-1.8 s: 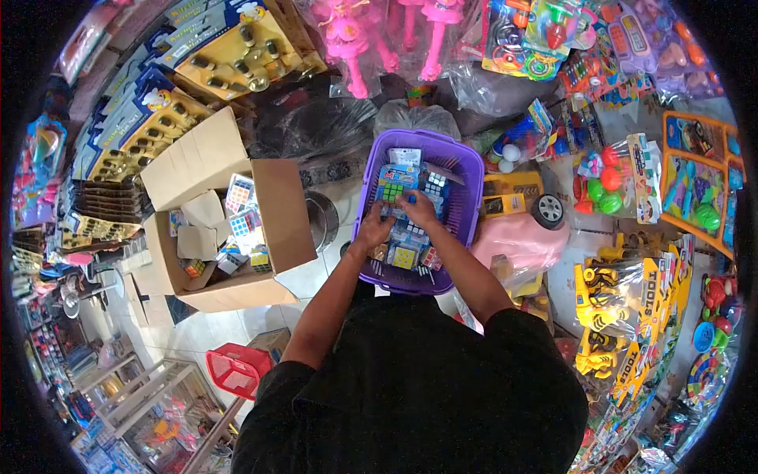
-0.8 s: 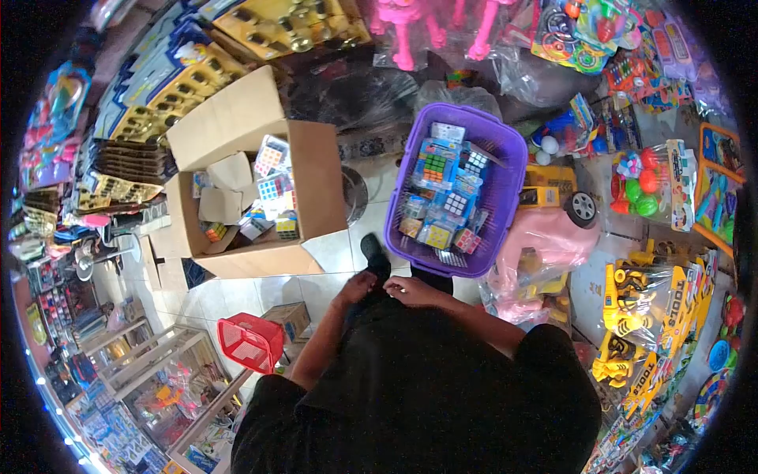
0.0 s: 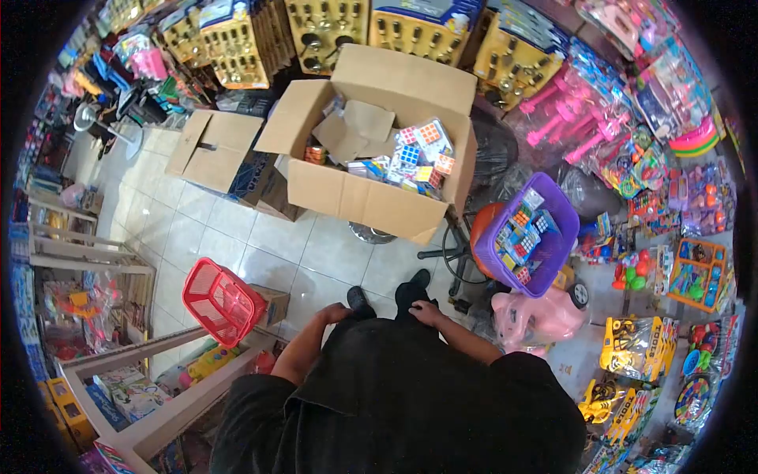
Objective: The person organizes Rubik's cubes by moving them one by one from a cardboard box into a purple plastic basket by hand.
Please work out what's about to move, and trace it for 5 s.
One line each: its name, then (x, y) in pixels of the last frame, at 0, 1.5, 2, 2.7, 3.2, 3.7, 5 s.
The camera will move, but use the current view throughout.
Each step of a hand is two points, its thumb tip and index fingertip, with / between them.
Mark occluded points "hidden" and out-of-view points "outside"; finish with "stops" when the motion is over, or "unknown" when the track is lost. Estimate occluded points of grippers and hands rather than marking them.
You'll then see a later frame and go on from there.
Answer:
blue carded cube with white face: hidden hidden (346, 127) (326, 120) (313, 111) (304, 102) (320, 106)
rounded cardboard sheet: (370, 120) (370, 120) (370, 120) (370, 120) (365, 121) (381, 107) hidden
left hand: (354, 311)/(347, 316) (332, 130)/(324, 119) (338, 131)/(338, 127) (324, 120)/(322, 115) (315, 119)/(305, 113) (313, 112)/(295, 106) (319, 123)/(325, 114)
right hand: (409, 310)/(413, 305) (346, 134)/(345, 138) (362, 131)/(354, 140) (380, 124)/(386, 128) (380, 126)/(382, 133) (376, 100)/(382, 95) (384, 81)/(380, 83)

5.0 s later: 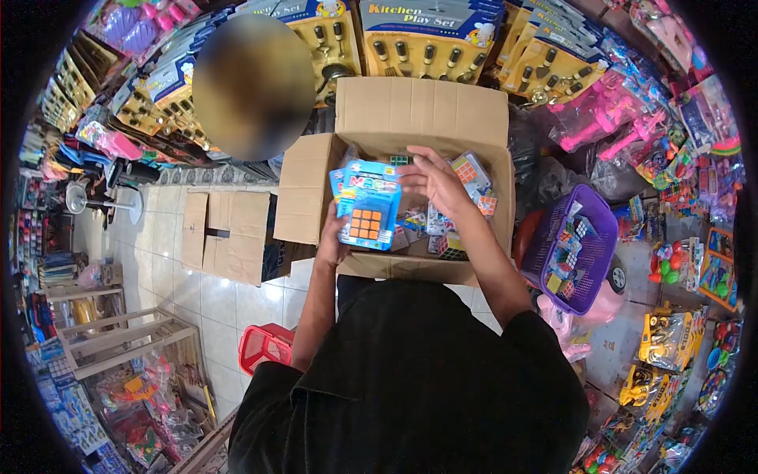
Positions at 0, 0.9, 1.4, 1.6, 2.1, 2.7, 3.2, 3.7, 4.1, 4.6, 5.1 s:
blue carded cube with white face: (340, 190) (336, 250) (335, 286) (389, 302) (499, 296) (567, 265) (555, 252) stops
blue carded cube with orange face: (368, 209) (315, 240) (372, 287) (417, 303) (517, 308) (573, 276) (558, 264) (563, 270) (566, 267) (565, 273) (565, 274)
white boxed cube: hidden (394, 224) (422, 319) (452, 338) (547, 351) (601, 304) (581, 285) (580, 289) (576, 287) (587, 281) (568, 284)
left hand: (347, 217)/(348, 196) (294, 267)/(306, 247) (356, 316)/(346, 291) (407, 333)/(398, 308) (514, 332)/(508, 306) (577, 281)/(569, 262) (557, 276)/(557, 254) (566, 285)/(566, 261) (566, 284)/(567, 265) (564, 276)/(565, 262) (565, 277)/(566, 266)
right hand: (420, 158)/(410, 152) (404, 219)/(411, 215) (444, 326)/(439, 275) (469, 349)/(469, 308) (562, 348)/(569, 319) (617, 296)/(609, 287) (595, 275)/(584, 269) (593, 278)/(586, 272) (590, 274)/(579, 273) (593, 272)/(598, 261) (575, 284)/(579, 270)

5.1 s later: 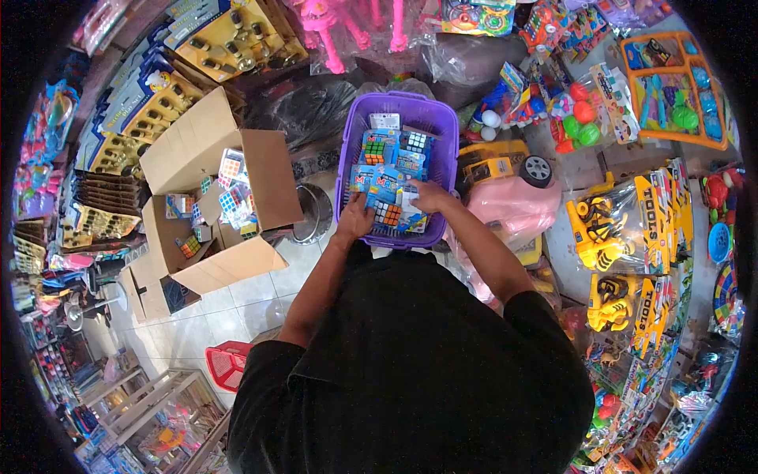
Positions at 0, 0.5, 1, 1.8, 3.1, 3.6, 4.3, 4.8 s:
blue carded cube with white face: (360, 185) (359, 184) (359, 183) (363, 202) (363, 202) (363, 202) hidden hidden
white boxed cube: (413, 209) (419, 186) (416, 190) (413, 206) stops
left hand: (370, 207)/(368, 194) (366, 205)/(363, 197) (368, 202)/(365, 201) (370, 211)/(358, 195) (289, 334)/(290, 326) (246, 318)/(251, 316) (164, 259)/(164, 256) (155, 258)/(155, 249)
right hand: (412, 207)/(415, 187) (423, 187)/(416, 155) (412, 205)/(432, 171) (405, 210)/(409, 187) (317, 306)/(323, 301) (232, 302)/(226, 300) (204, 251)/(199, 246) (173, 227)/(178, 228)

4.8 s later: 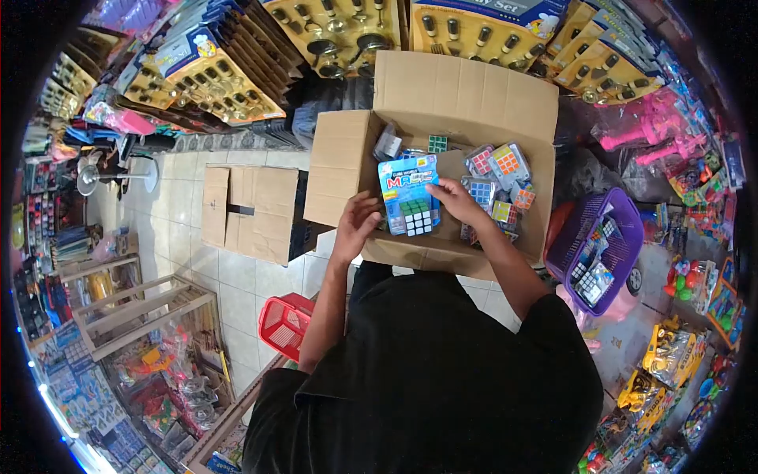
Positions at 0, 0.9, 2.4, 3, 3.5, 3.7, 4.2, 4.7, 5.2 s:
blue carded cube with white and green faces: (410, 196) (328, 196) (326, 178) (309, 190) (425, 174) (504, 226) (571, 314) (608, 305) (622, 249)
wrapped cube with lime and orange faces: hidden (386, 215) (343, 206) (329, 215) (436, 222) (497, 255) (551, 259) (586, 262) (610, 264)
wrapped cube with green and red faces: (400, 192) (400, 192) (400, 192) (403, 190) (467, 233) (522, 282) (562, 353) (594, 336) (627, 282)
left hand: (377, 213)/(370, 194) (326, 217)/(320, 201) (314, 221)/(316, 190) (295, 232)/(299, 201) (425, 236)/(412, 183) (501, 287)/(491, 231) (559, 353)/(569, 316) (600, 337)/(606, 302) (627, 266)/(620, 245)
right hand: (427, 188)/(422, 188) (384, 222)/(389, 211) (386, 183)/(390, 178) (396, 200)/(406, 179) (461, 268)/(492, 235) (522, 309)/(543, 292) (571, 372)/(584, 351) (605, 354)/(606, 336) (641, 296)/(636, 284)

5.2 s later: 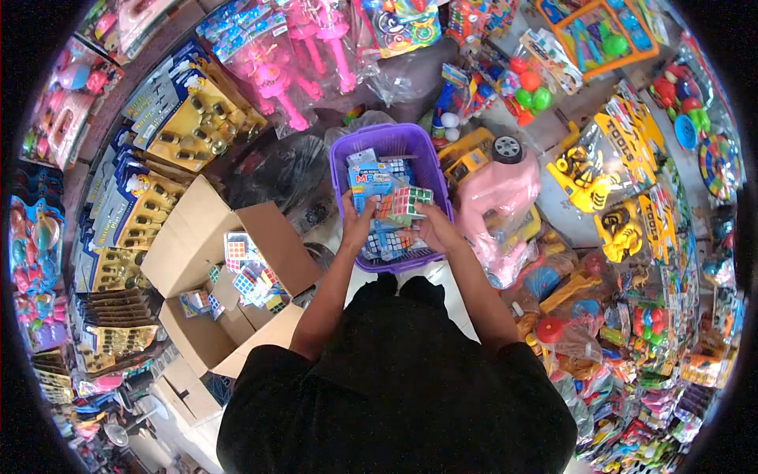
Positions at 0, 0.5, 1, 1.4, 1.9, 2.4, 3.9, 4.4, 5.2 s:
blue carded cube with white and green faces: (371, 187) (362, 170) (369, 172) (361, 173) (364, 175) (364, 175) (364, 175) hidden hidden
wrapped cube with lime and orange faces: (386, 207) (399, 185) (396, 183) (381, 194) (369, 198) (356, 201) (355, 208) stops
wrapped cube with green and red faces: (412, 201) (412, 164) (408, 163) (384, 174) (367, 182) (378, 199) stops
left hand: (375, 200)/(357, 190) (363, 165)/(347, 168) (362, 156)/(351, 164) (352, 169)/(347, 165) (352, 192)/(339, 179) (369, 212)/(358, 189) (361, 325)/(361, 327) (328, 389)/(331, 389) (238, 374)/(240, 367)
right hand: (418, 204)/(405, 200) (419, 159)/(400, 166) (412, 156)/(397, 166) (386, 171)/(380, 177) (365, 180)/(365, 177) (377, 202)/(389, 188) (393, 317)/(395, 309) (366, 354)/(371, 350) (237, 335)/(238, 334)

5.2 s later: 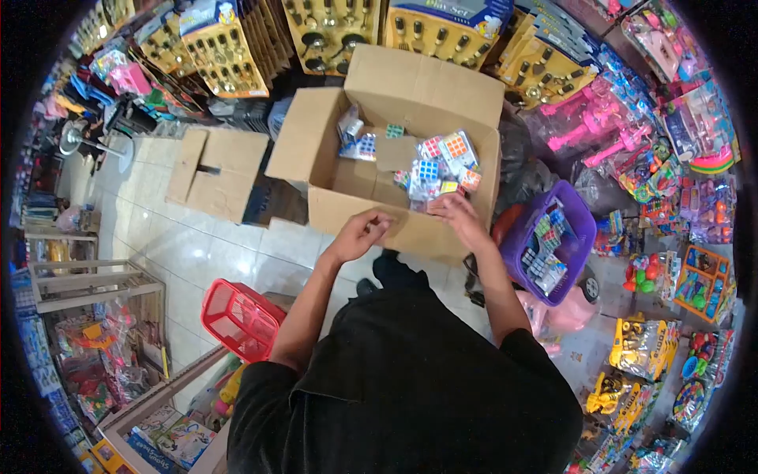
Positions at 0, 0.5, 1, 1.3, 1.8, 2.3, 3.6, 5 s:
clear-packed cube with blue and green faces: (426, 173) (424, 175) (416, 174) (411, 162) (398, 150) (401, 150) (435, 188) (373, 149)
clear-packed cube with orange and red faces: (457, 148) (457, 148) (457, 148) (457, 148) (457, 148) (458, 147) (472, 216) (396, 154)
left hand: (387, 227)/(388, 223) (420, 162)/(418, 164) (413, 157)/(405, 150) (398, 148)/(399, 149) (403, 147)/(398, 146) (406, 149)/(400, 147) (439, 208)/(432, 180) (376, 157)/(381, 148)
right hand: (446, 203)/(437, 201) (437, 165)/(435, 164) (438, 163)/(445, 160) (436, 152)/(433, 158) (420, 161)/(422, 160) (455, 137)/(462, 143) (479, 228)/(488, 211) (430, 151)/(424, 149)

